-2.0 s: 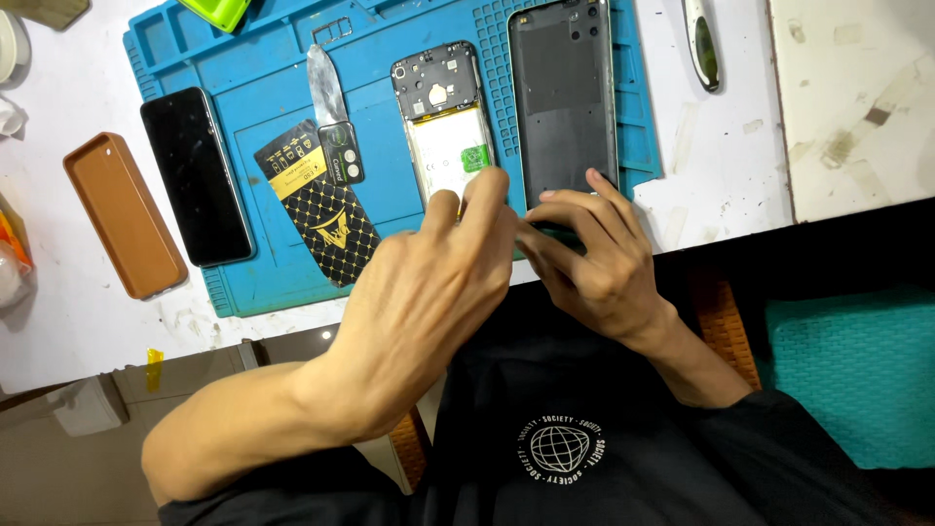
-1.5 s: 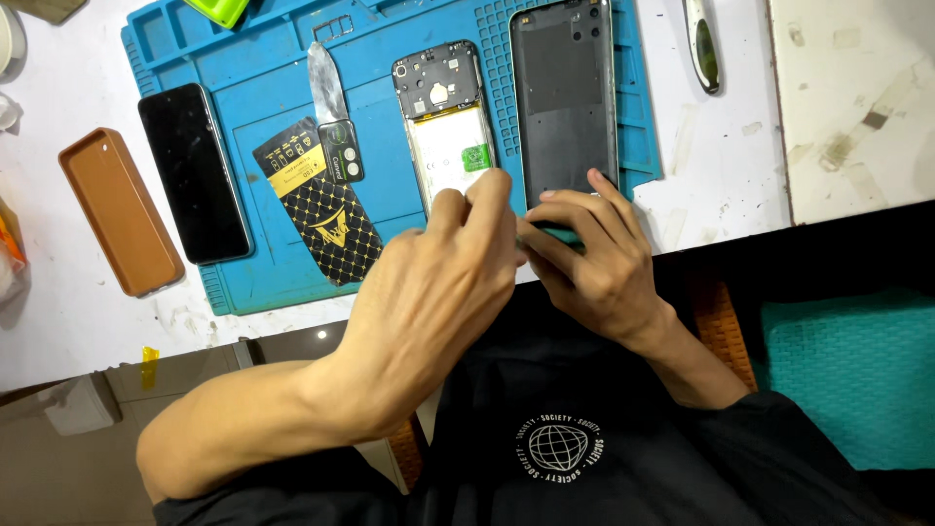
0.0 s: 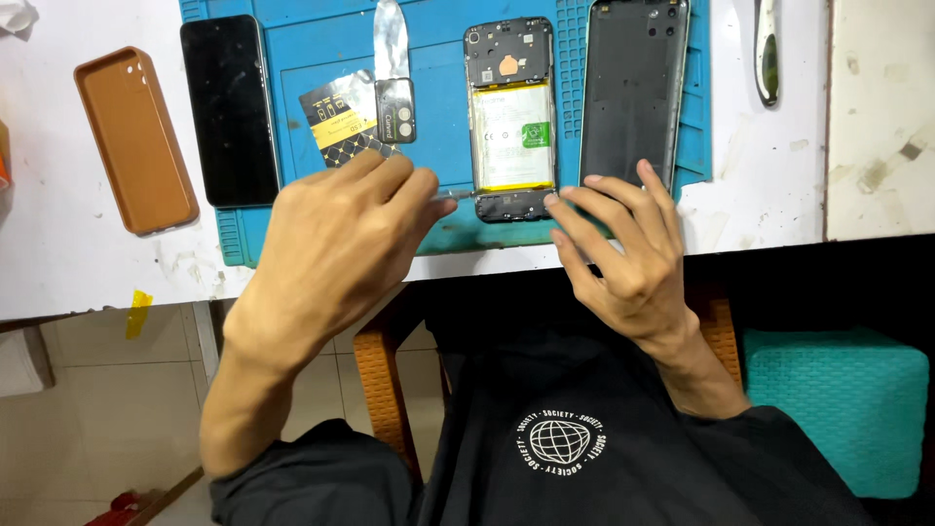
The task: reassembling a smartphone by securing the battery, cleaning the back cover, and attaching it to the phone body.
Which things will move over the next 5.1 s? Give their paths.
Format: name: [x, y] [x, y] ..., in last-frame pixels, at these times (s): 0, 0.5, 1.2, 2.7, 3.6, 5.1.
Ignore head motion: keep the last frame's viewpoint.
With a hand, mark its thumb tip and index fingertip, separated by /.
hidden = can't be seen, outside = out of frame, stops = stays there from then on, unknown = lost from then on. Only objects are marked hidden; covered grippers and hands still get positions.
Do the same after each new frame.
silver precision screwdriver: [443, 196] [433, 151] [444, 152] hidden [454, 154] [454, 154]
metal pry blade with black handle: [393, 72] [393, 72] [393, 72] [472, 198] [484, 166] [490, 207]
left hand: [452, 201]/[404, 217] [430, 142]/[409, 178] [494, 167]/[457, 171] [530, 80]/[512, 117] [533, 67]/[521, 108] [535, 118]/[516, 143]
right hand: [559, 220]/[551, 201] [555, 197]/[552, 177] [544, 167]/[544, 131] [538, 194]/[546, 143] [540, 194]/[545, 148] [580, 173]/[569, 153]

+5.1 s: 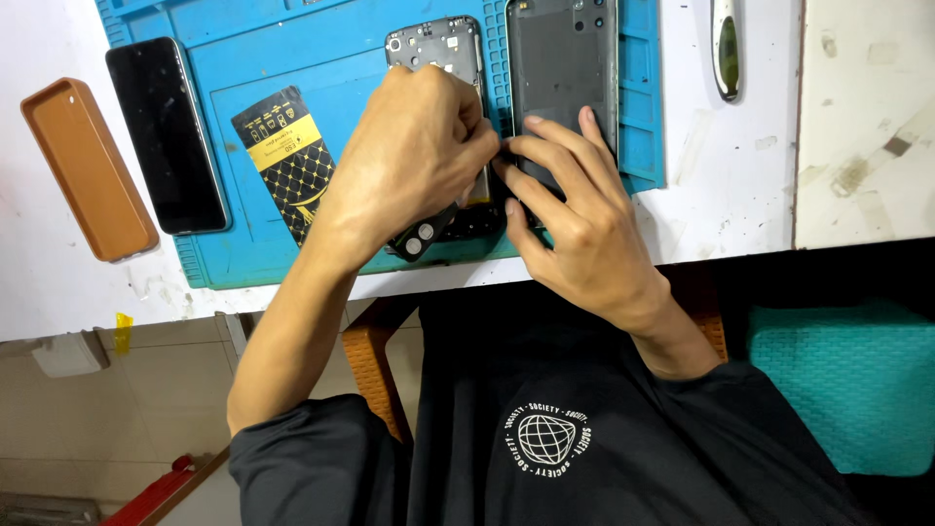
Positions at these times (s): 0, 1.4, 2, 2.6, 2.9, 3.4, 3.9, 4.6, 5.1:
metal pry blade with black handle: [424, 231] [432, 287] [428, 295] [291, 121] [306, 104] [319, 97] [321, 78] stops
left hand: [467, 132]/[445, 163] [485, 185]/[453, 217] [488, 198]/[464, 235] [251, 48]/[267, 65] [274, 32]/[262, 18] [330, 166]/[314, 141] [384, 180]/[359, 196] [391, 193]/[373, 211] [395, 193]/[374, 214]
right hand: [516, 191]/[502, 171] [517, 189]/[512, 169] [518, 185]/[510, 165] [518, 187]/[490, 160] [509, 193]/[495, 169] [503, 189]/[476, 147] [503, 194]/[473, 165] [536, 176]/[581, 88] [543, 159]/[561, 99]

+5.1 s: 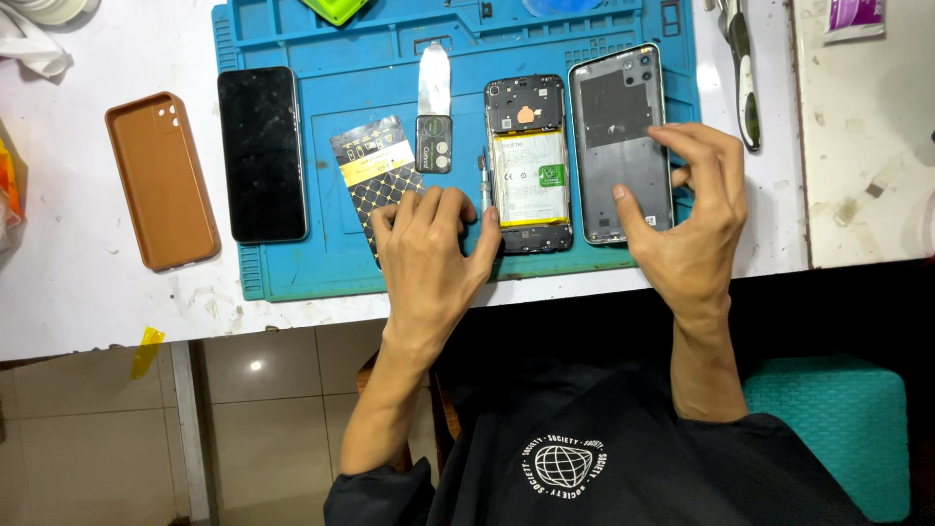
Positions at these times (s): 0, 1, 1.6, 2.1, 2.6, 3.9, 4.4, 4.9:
smartphone body with battery: [527, 165] [530, 166] [556, 140] [551, 143] [533, 176] [538, 197] [517, 233] [540, 231]
green phone back cover with dark interior: [621, 143] [624, 153] [627, 154] [684, 117] [603, 143] [541, 194] [531, 217] [544, 220]
left hand: [488, 208]/[467, 226] [566, 215]/[473, 152] [566, 183]/[534, 168] [535, 182]/[546, 155] [517, 208]/[472, 161] [537, 207]/[457, 138] [515, 172]/[528, 176] [470, 191]/[493, 165]
right hand: [622, 185]/[652, 133] [640, 192]/[671, 145] [634, 199]/[705, 117] [698, 179]/[720, 118] [599, 208]/[616, 153] [560, 239]/[552, 184] [549, 272]/[534, 219] [573, 266]/[562, 223]

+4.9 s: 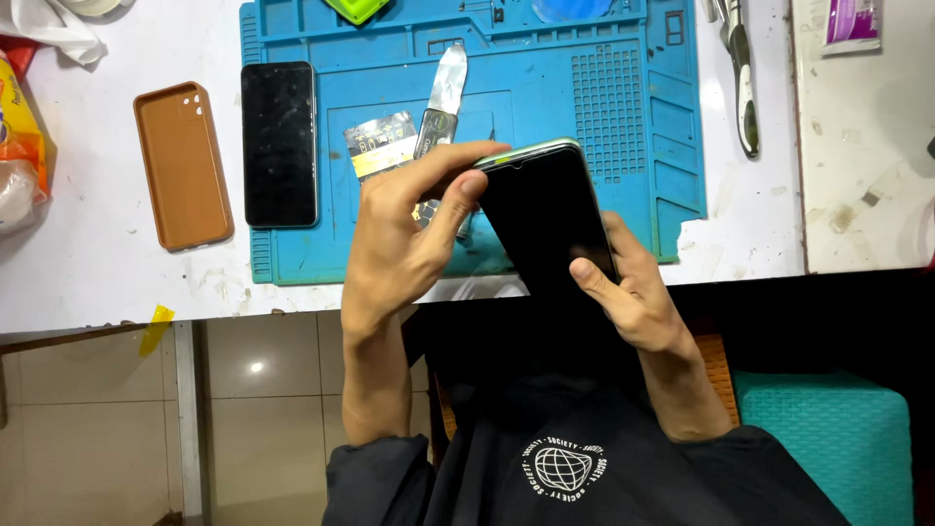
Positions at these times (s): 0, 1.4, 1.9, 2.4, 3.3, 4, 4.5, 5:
smartphone body with battery: [545, 222] [601, 169] [638, 205] [642, 197] [624, 169] [626, 156] [620, 152] [619, 152]
green phone back cover with dark interior: [549, 212] [586, 160] [630, 192] [634, 186] [608, 155] [612, 145] [603, 138] [610, 137]
left hand: [480, 172]/[503, 150] [572, 178]/[558, 165] [604, 223]/[598, 224] [608, 216]/[583, 228] [579, 182]/[571, 167] [578, 202]/[568, 166] [555, 199]/[554, 189] [538, 194]/[538, 185]
right hand: [576, 258]/[567, 218] [619, 173]/[601, 145] [664, 188]/[643, 126] [638, 199]/[630, 180] [613, 156]/[619, 124] [602, 176]/[607, 139] [604, 154]/[606, 126] [599, 159]/[610, 131]

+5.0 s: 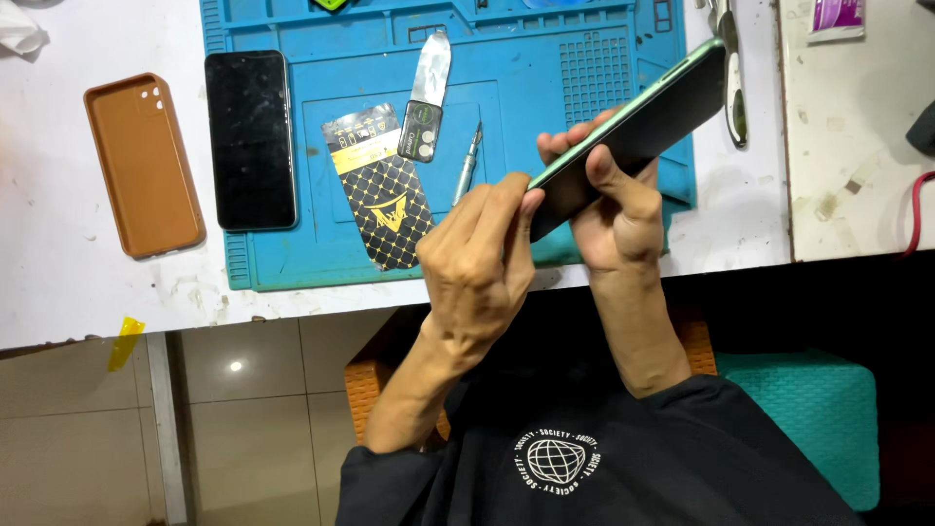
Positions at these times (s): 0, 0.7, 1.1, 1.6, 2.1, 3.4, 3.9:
smartphone body with battery: [617, 146] [560, 148] [542, 170] [590, 170] [594, 159] [551, 202] [559, 158]
green phone back cover with dark interior: [606, 130] [559, 127] [542, 164] [590, 165] [594, 154] [567, 177] [562, 155]
left hand: [537, 192]/[536, 182] [448, 165]/[463, 141] [534, 189]/[522, 153] [589, 184]/[579, 149] [552, 175]/[556, 150] [493, 99]/[515, 98] [557, 186]/[523, 64]
right hand: [593, 153]/[603, 123] [627, 131]/[633, 109] [590, 148]/[592, 141] [596, 157]/[608, 149] [636, 154]/[638, 139] [597, 171]/[510, 159] [551, 223]/[567, 116]

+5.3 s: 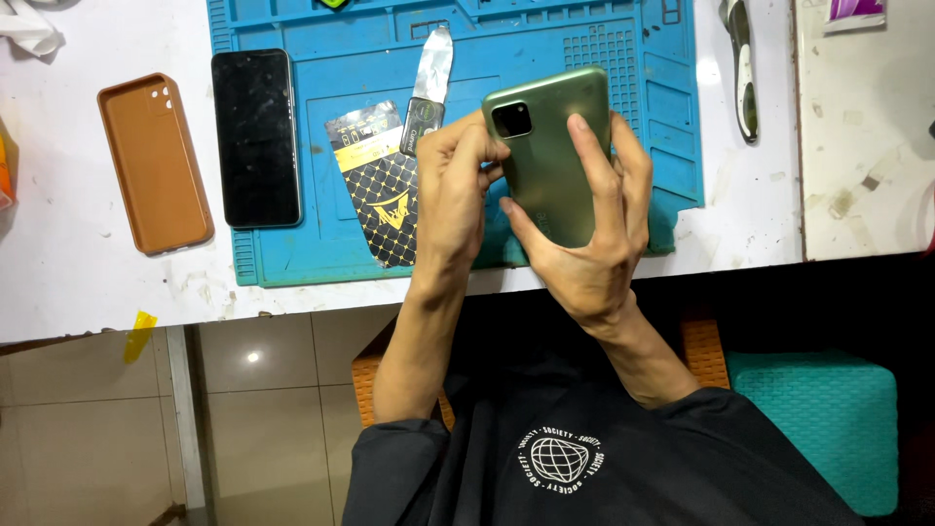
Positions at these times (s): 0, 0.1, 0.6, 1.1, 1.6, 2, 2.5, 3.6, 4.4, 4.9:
smartphone body with battery: [552, 159] [550, 159] [552, 162] [545, 158] [554, 149] [547, 149] [553, 143] [539, 146] [543, 157] [548, 165]
green phone back cover with dark interior: [552, 159] [550, 159] [552, 162] [545, 158] [554, 149] [547, 149] [553, 143] [539, 146] [543, 157] [548, 165]
left hand: [498, 148]/[480, 170] [495, 151]/[471, 175] [492, 169]/[468, 189] [489, 148]/[485, 173] [496, 139]/[492, 163] [490, 138]/[483, 168] [488, 150]/[472, 173] [455, 140]/[482, 144] [470, 150]/[488, 137] [464, 167]/[495, 177]
right hand: [508, 188]/[582, 128] [507, 190]/[580, 128] [507, 193]/[584, 134] [511, 184]/[571, 127] [514, 186]/[579, 112] [513, 186]/[570, 113] [510, 190]/[578, 106] [512, 194]/[554, 103] [518, 216]/[557, 111] [526, 212]/[556, 91]

